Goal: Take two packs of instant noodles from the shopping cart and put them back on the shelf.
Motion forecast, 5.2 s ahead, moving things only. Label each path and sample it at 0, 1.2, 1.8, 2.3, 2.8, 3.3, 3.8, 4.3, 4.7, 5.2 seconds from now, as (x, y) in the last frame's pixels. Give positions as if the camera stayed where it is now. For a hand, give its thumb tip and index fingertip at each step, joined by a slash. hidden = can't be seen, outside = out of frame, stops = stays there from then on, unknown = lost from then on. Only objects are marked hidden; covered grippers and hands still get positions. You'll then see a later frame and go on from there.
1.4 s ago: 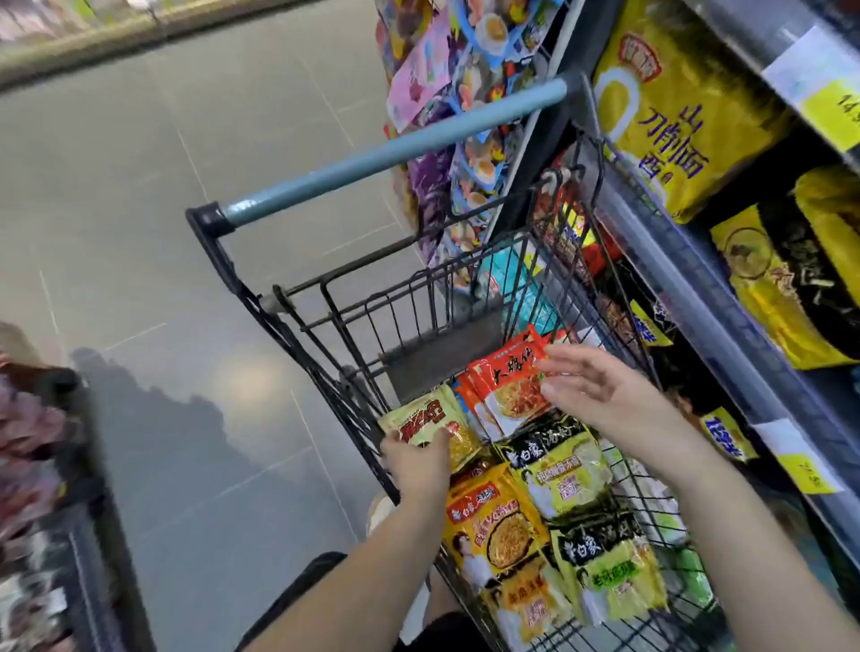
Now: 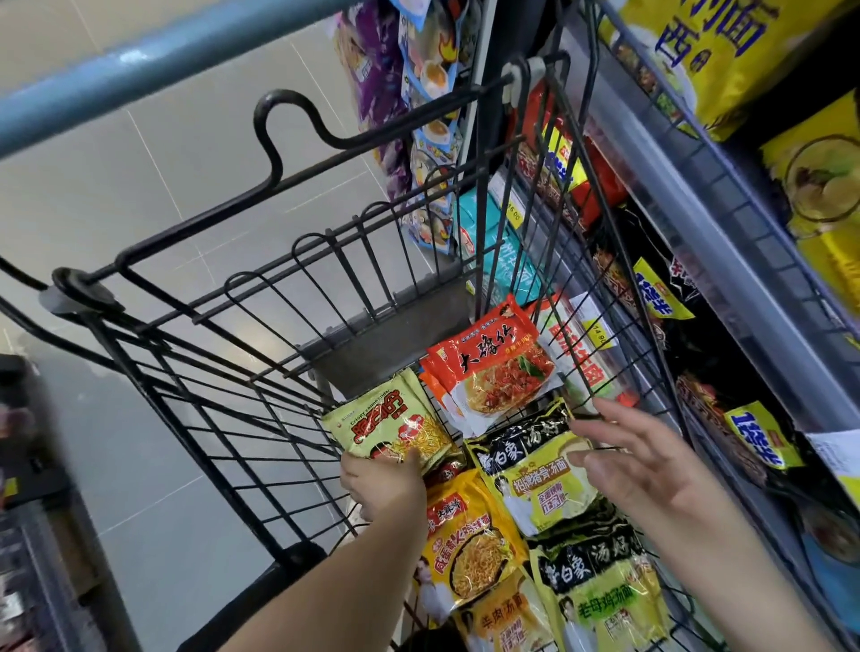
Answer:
light green Crispy Commander noodle pack: (388, 425) (364, 404) (332, 394) (323, 391) (345, 370) hidden hidden hidden hidden hidden
red Dayuzhu noodle pack: (493, 364) (491, 362) (486, 366) (488, 369) (525, 377) hidden hidden hidden hidden hidden
left hand: (418, 445)/(345, 454) (371, 429)/(346, 410) (329, 445)/(322, 403) (326, 440)/(318, 396) (316, 440)/(328, 366) unknown
right hand: (591, 457)/(594, 397) (486, 353)/(530, 321) (465, 383)/(530, 334) (471, 375)/(536, 343) (516, 362)/(564, 323) unknown

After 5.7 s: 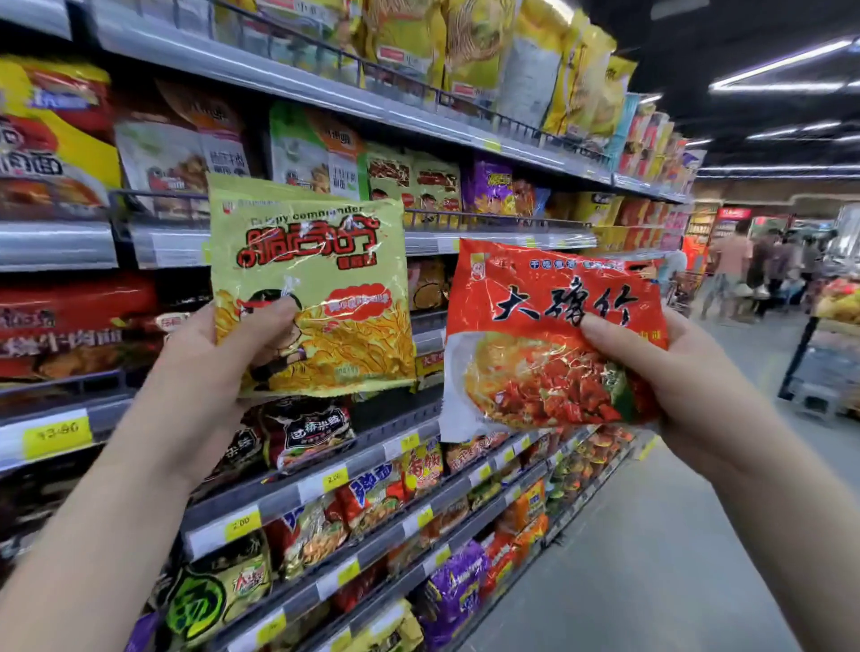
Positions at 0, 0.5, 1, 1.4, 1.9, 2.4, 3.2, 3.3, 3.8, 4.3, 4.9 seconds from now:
light green Crispy Commander noodle pack: (312, 289) (431, 258) (494, 228) (477, 207) (463, 184) (451, 177) stops
red Dayuzhu noodle pack: (554, 339) (567, 293) (582, 259) (562, 236) (553, 222) (542, 234) (547, 243) (547, 243) (544, 234) (573, 237) (620, 224)
left hand: (289, 323)/(287, 299) (430, 268)/(414, 273) (497, 235)/(477, 232) (480, 215)/(461, 210) (457, 186)/(454, 194) (446, 181)/(444, 185) (464, 205)/(416, 172) (460, 203)/(417, 171) (534, 204)/(516, 195) (571, 240)/(559, 228) (619, 224)/(605, 219)
right hand: (588, 329)/(584, 307) (590, 284)/(580, 272) (598, 249)/(584, 243) (578, 231)/(560, 222) (567, 219)/(553, 211) (551, 228)/(544, 220) (560, 238)/(546, 231) (559, 237)/(546, 230) (559, 227)/(542, 220) (584, 231)/(574, 223) (639, 227)/(630, 221)

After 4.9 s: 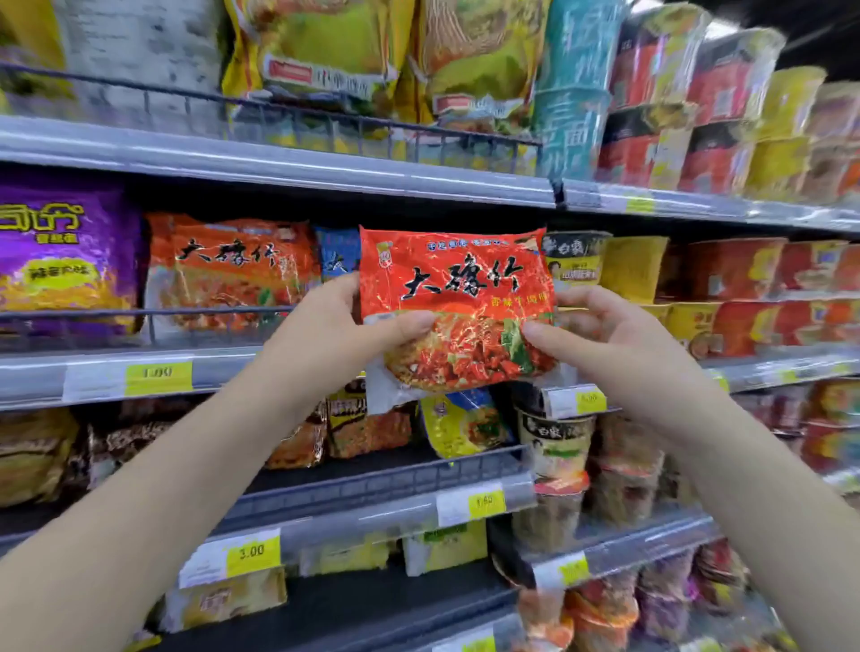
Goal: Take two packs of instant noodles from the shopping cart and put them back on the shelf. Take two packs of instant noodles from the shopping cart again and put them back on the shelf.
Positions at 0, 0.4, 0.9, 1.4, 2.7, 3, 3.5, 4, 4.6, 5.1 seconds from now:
red Dayuzhu noodle pack: (457, 313) (467, 276) (470, 254) (461, 266) (475, 271) (460, 265) (460, 265) hidden hidden hidden
left hand: (439, 315)/(420, 299) (450, 270)/(438, 268) (442, 241)/(437, 247) (443, 262)/(419, 246) (448, 282)/(412, 249) (419, 269)/(398, 241) (358, 272)/(336, 232) (232, 329)/(167, 263) unknown
right hand: (528, 324)/(532, 299) (516, 280)/(530, 265) (502, 257)/(516, 249) (490, 278)/(500, 267) (485, 285)/(489, 283) (464, 271)/(466, 242) (393, 271)/(392, 234) (260, 311)/(256, 251) unknown

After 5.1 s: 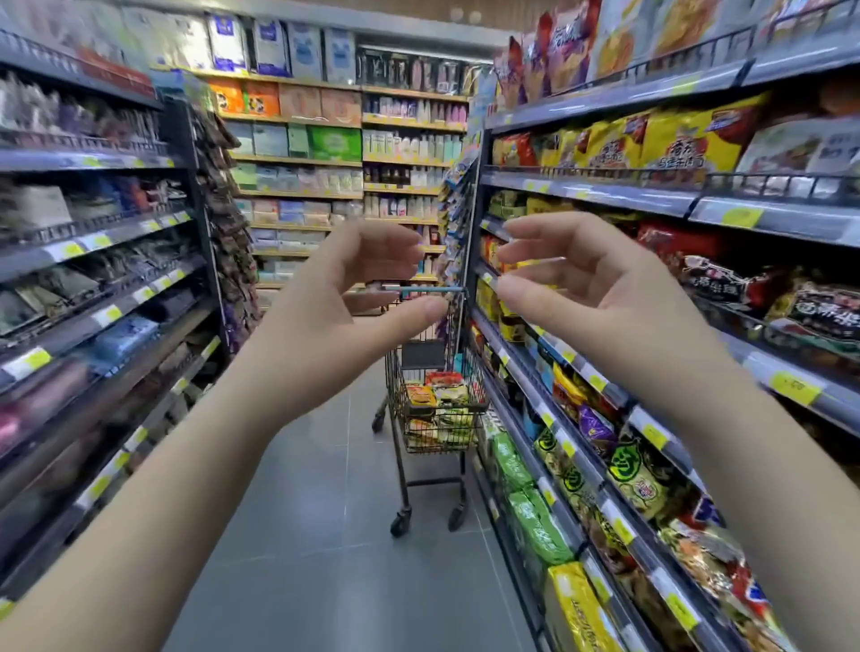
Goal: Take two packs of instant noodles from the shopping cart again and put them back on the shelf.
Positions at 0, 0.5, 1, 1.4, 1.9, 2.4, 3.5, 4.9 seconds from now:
left hand: (440, 302)/(417, 244) (487, 277)/(468, 254) (445, 264)/(436, 250) (418, 272)/(416, 265) (427, 284)/(422, 282) (420, 286)/(414, 288) (420, 326)/(415, 327) (419, 333)/(415, 336)
right hand: (506, 282)/(508, 230) (518, 273)/(513, 248) (464, 269)/(463, 254) (436, 278)/(437, 270) (447, 284)/(448, 278) (445, 286)/(444, 285) (443, 349)/(450, 354) (440, 380)/(456, 382)

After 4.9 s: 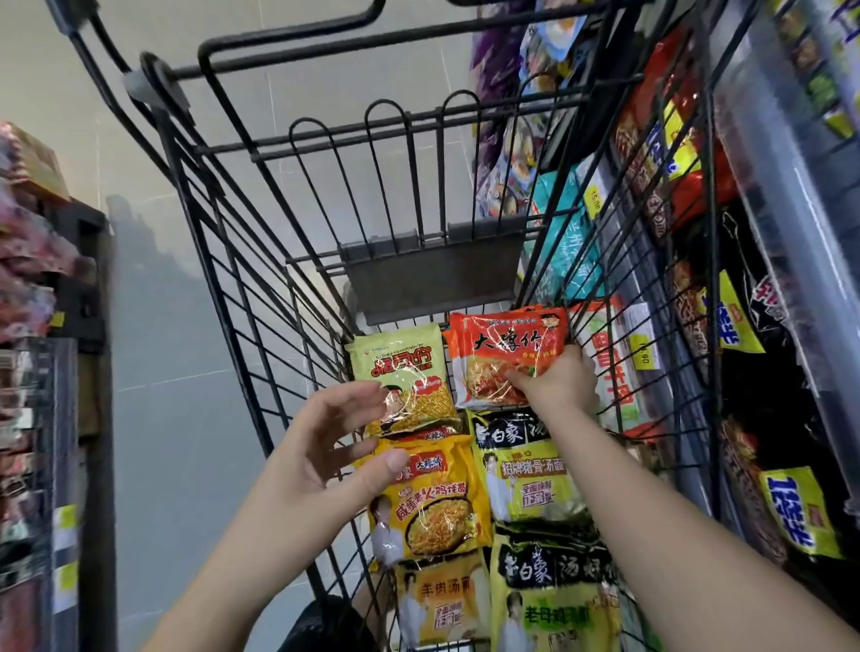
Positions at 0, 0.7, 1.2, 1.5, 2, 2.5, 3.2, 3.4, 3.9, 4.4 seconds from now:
light green Crispy Commander noodle pack: (403, 379) (403, 379) (403, 379) (404, 377) (405, 374) (413, 372) (399, 359) (355, 300) hidden hidden
red Dayuzhu noodle pack: (508, 356) (506, 355) (519, 348) (543, 359) (584, 404) (603, 417) (635, 402) (752, 397) hidden hidden
left hand: (407, 467)/(386, 395) (389, 465)/(372, 394) (403, 399)/(371, 375) (401, 386)/(364, 375) (408, 392)/(366, 386) (412, 388)/(375, 378) (383, 383)/(369, 366) (311, 356)/(295, 319) unknown
right hand: (503, 370)/(556, 362) (489, 370)/(524, 362) (530, 353)/(542, 351) (554, 376)/(565, 355) (601, 431)/(602, 397) (612, 448)/(619, 408) (655, 444)/(641, 384) (814, 477)/(738, 357) unknown

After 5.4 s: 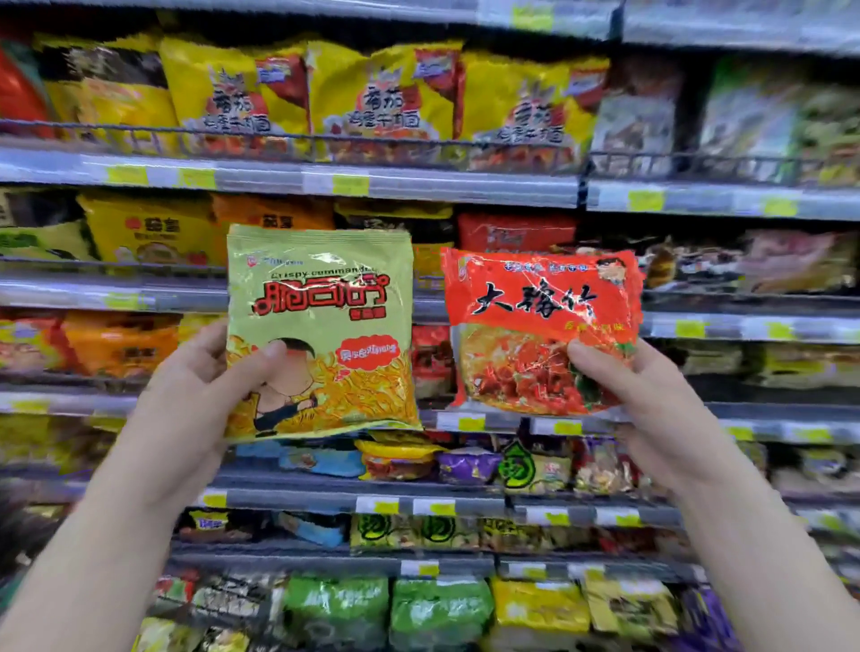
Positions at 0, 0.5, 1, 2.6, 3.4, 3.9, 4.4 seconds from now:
light green Crispy Commander noodle pack: (321, 332) (850, 304) outside hidden hidden hidden outside
red Dayuzhu noodle pack: (542, 331) outside outside hidden hidden hidden outside
left hand: (297, 364)/(288, 319) (851, 327)/(788, 294) outside unknown
right hand: (570, 351)/(560, 325) outside outside unknown

